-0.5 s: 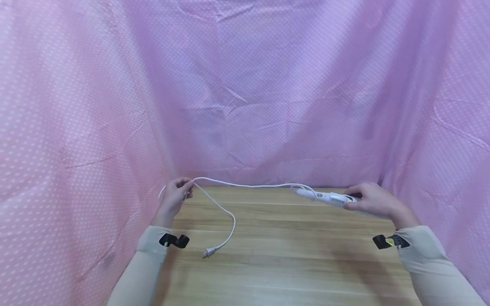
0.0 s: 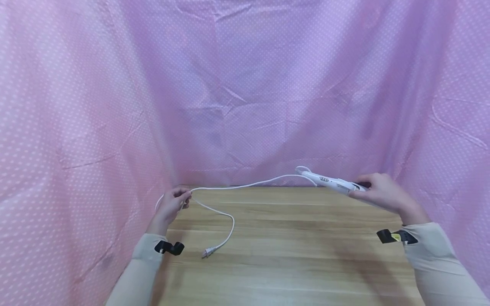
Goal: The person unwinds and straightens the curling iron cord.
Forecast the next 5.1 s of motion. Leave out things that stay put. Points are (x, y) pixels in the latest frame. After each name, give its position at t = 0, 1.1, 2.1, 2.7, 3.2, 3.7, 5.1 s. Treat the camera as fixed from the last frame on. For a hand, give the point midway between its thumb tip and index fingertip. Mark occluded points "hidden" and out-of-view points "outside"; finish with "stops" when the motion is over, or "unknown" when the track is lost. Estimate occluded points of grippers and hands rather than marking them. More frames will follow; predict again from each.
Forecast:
white curling iron with cord: (341, 185) (345, 184) (332, 183) (330, 182) (330, 182) (329, 182) (343, 193)
left hand: (188, 194) (191, 214) (228, 198) (279, 201) (287, 203) (285, 204) (223, 193)
right hand: (351, 194) (353, 190) (341, 190) (339, 188) (338, 188) (338, 188) (351, 199)

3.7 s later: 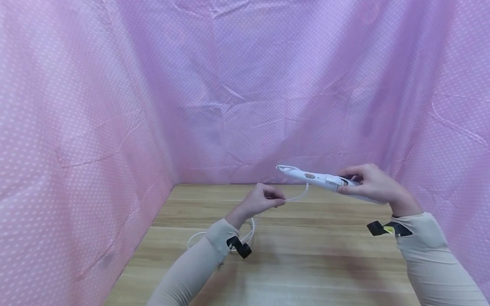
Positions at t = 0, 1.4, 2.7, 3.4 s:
white curling iron with cord: (328, 181) (342, 192) (341, 207) (340, 210)
left hand: (284, 203) (222, 192) (220, 213) (219, 215)
right hand: (337, 187) (350, 197) (348, 214) (346, 216)

